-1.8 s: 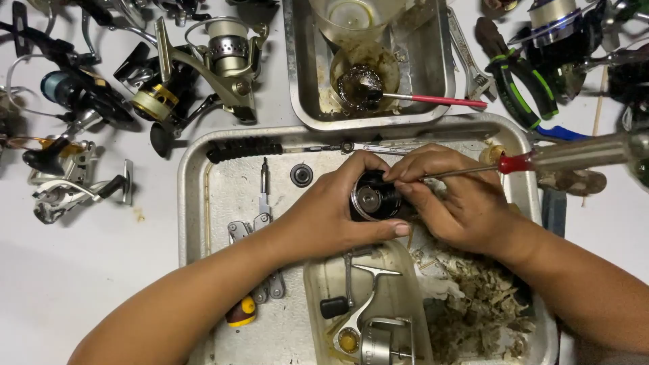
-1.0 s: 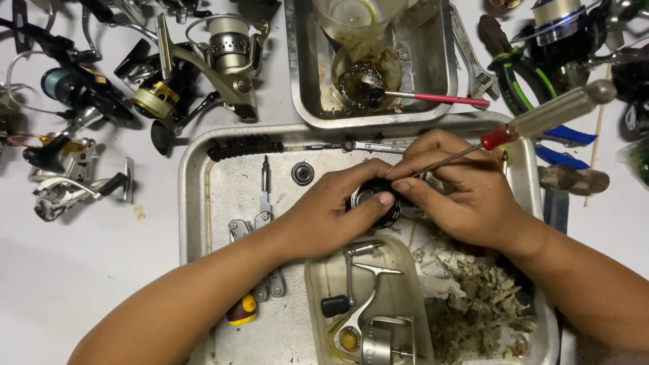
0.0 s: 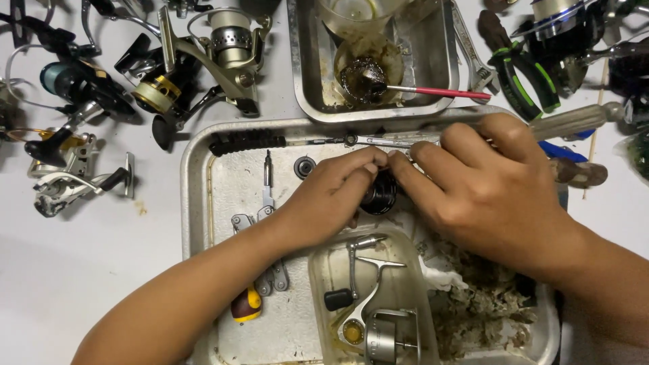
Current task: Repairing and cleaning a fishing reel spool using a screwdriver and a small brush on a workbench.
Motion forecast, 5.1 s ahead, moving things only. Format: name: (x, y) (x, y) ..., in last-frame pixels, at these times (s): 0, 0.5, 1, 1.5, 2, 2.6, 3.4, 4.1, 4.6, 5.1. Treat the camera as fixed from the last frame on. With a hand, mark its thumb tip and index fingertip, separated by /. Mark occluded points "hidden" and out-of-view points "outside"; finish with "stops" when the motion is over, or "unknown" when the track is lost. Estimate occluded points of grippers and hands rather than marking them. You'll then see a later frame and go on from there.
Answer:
black fishing reel spool: (376, 193) (376, 194) (377, 192) (369, 192) (372, 199) (372, 201) (373, 191) (373, 186) (358, 155) (369, 152)
screwdriver with clear handle and red collar: (529, 132) (526, 136) (519, 139) (472, 129) (468, 112) (474, 113) (534, 97) (625, 175) (601, 200) (578, 223)
left hand: (365, 169)/(388, 179) (366, 168)/(392, 179) (369, 175)/(390, 184) (358, 179)/(391, 170) (354, 187)/(375, 189) (359, 188)/(366, 200) (365, 174)/(390, 186) (358, 167)/(396, 173) (346, 137)/(374, 129) (360, 144)/(378, 127)
right hand: (405, 148)/(403, 156) (391, 154)/(417, 178) (406, 149)/(425, 187) (389, 156)/(390, 181) (392, 181)/(390, 187) (378, 181)/(389, 186) (382, 177)/(404, 170) (458, 156)/(438, 132) (454, 174)/(429, 155) (418, 200)/(424, 201)

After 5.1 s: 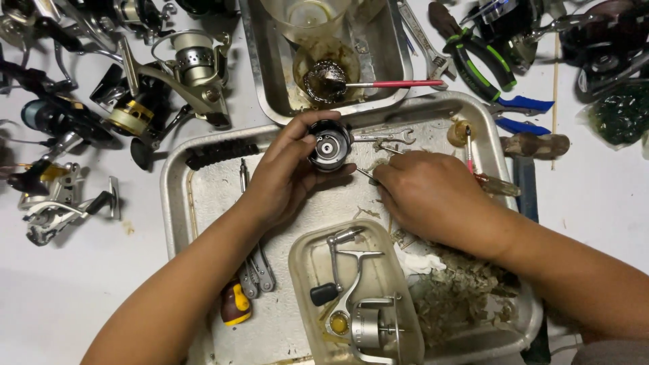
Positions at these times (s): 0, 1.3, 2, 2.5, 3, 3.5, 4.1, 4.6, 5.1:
black fishing reel spool: (328, 145) (340, 157) (345, 155) (339, 162) (340, 163) (339, 163) (331, 160) stops
small red-handled screwdriver: (368, 175) (439, 148) (484, 175) (485, 177) (481, 166) (469, 177) (451, 190) (447, 194) (463, 147)
left hand: (317, 138)/(334, 121) (330, 150)/(351, 132) (338, 154)/(348, 129) (326, 150)/(341, 137) (332, 138)/(348, 140) (326, 156)/(352, 144) (318, 154)/(343, 140) (312, 152)/(337, 138) (322, 148)/(348, 138)
right hand: (387, 187)/(394, 187) (397, 159)/(367, 141) (397, 173)/(363, 144) (398, 175)/(355, 130) (382, 168)/(362, 152) (377, 177)/(358, 160) (361, 172)/(330, 146) (355, 172)/(329, 150) (372, 155)/(351, 153)

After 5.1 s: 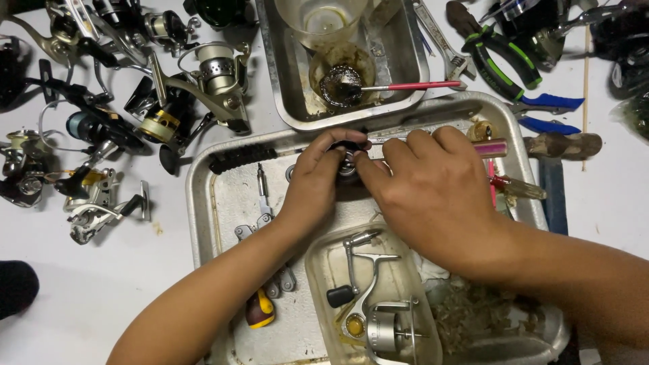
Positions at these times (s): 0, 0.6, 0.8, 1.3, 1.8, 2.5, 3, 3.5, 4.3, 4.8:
black fishing reel spool: (347, 162) (351, 163) (350, 164) (352, 158) (343, 150) (334, 153) (352, 162) (365, 179) (374, 194) (373, 190)
screwdriver with clear handle and red collar: (499, 182) (499, 182) (499, 182) (499, 182) (499, 182) (499, 182) (429, 159) (551, 130) (518, 140) (510, 136)
small red-handled screwdriver: (479, 149) (485, 132) (486, 134) (483, 160) (403, 113) (447, 244) stops
left hand: (338, 151)/(363, 141) (336, 149)/(366, 137) (337, 151)/(367, 137) (343, 141)/(363, 128) (329, 126)/(346, 123) (322, 119)/(340, 124) (386, 185)/(362, 144) (393, 198)/(387, 165) (395, 214)/(384, 181) (395, 217)/(387, 170)
right hand: (387, 158)/(366, 156) (392, 158)/(379, 156) (395, 159)/(381, 158) (392, 167)/(363, 145) (461, 152)/(423, 108) (462, 151)/(459, 149) (464, 171)/(465, 173) (466, 158)/(474, 148) (407, 154)/(427, 184) (408, 157)/(413, 176)

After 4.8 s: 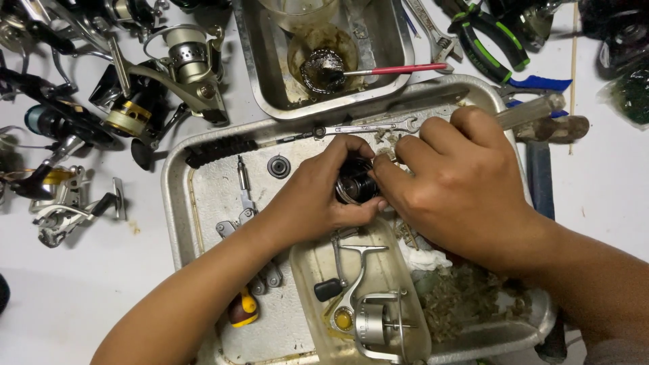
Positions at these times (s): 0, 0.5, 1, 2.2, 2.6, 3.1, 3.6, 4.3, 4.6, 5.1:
screwdriver with clear handle and red collar: (495, 122) (461, 129) (437, 110) (499, 101) (467, 117) (459, 119) (450, 117) (463, 113) (546, 88) (475, 129)
left hand: (379, 209)/(370, 160) (368, 205)/(359, 178) (364, 202)/(361, 175) (378, 205)/(376, 158) (372, 209)/(372, 171) (369, 209)/(366, 180) (367, 214)/(361, 182) (370, 213)/(368, 178) (380, 208)/(372, 171) (380, 211)/(371, 153)
right hand: (391, 146)/(397, 166) (386, 163)/(375, 186) (359, 156)/(362, 178) (370, 168)/(377, 160) (375, 164)/(374, 174) (378, 170)/(378, 183) (364, 178)/(361, 183) (368, 176)/(365, 180) (386, 148)/(388, 145) (412, 147)/(397, 122)

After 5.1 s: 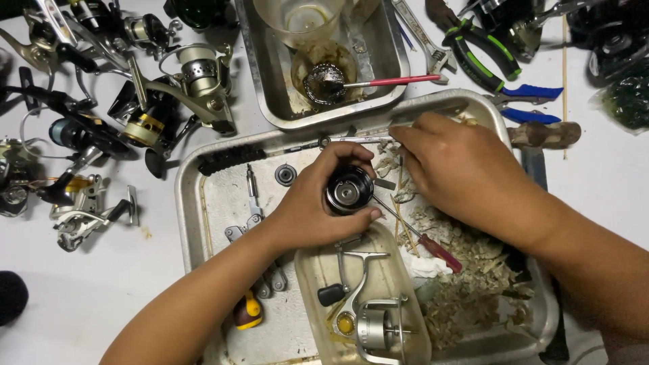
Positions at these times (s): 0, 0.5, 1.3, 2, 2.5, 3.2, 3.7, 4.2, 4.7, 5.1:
black fishing reel spool: (349, 190) (322, 162) (312, 154) (316, 158) (316, 157) (315, 156) (325, 164) (328, 167) (329, 180) (331, 187)
screwdriver with clear handle and red collar: (456, 134) (405, 165) stops
thin wooden toothpick: (405, 227) (405, 227) (405, 227) hidden hidden hidden (409, 139) (338, 163) hidden hidden
left hand: (376, 214)/(367, 159) (356, 186)/(333, 122) (352, 170)/(335, 133) (353, 171)/(335, 132) (352, 174)/(336, 137) (354, 173)/(335, 136) (363, 181)/(342, 144) (357, 183)/(340, 144) (358, 191)/(339, 164) (360, 201)/(348, 166)
right hand: (406, 154)/(392, 130) (385, 190)/(398, 196) (388, 202)/(397, 206) (397, 226)/(402, 218) (396, 212)/(391, 205) (398, 198)/(387, 188) (406, 170)/(387, 148) (351, 169)/(339, 159) (338, 173)/(340, 175) (342, 176)/(347, 186)

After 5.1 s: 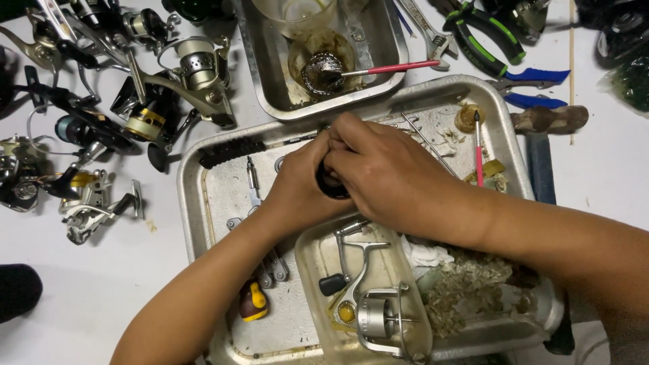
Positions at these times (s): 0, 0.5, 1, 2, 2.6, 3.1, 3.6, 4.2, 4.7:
black fishing reel spool: (331, 177) (326, 173) (327, 180) (327, 183) (322, 171) (331, 180) (326, 174) (331, 168) (332, 161)
left hand: (360, 191)/(347, 156) (359, 188)/(336, 161) (357, 196)/(343, 161) (359, 198)/(345, 164) (338, 177)/(325, 168) (363, 198)/(348, 163) (347, 190)/(342, 161) (359, 182)/(343, 148) (356, 186)/(343, 138)
right hand: (340, 166)/(346, 175) (345, 167)/(338, 163) (343, 168)/(347, 175) (337, 168)/(354, 179) (356, 181)/(336, 175) (346, 177)/(356, 177) (373, 196)/(346, 188) (356, 159)/(351, 150) (360, 163)/(363, 160)

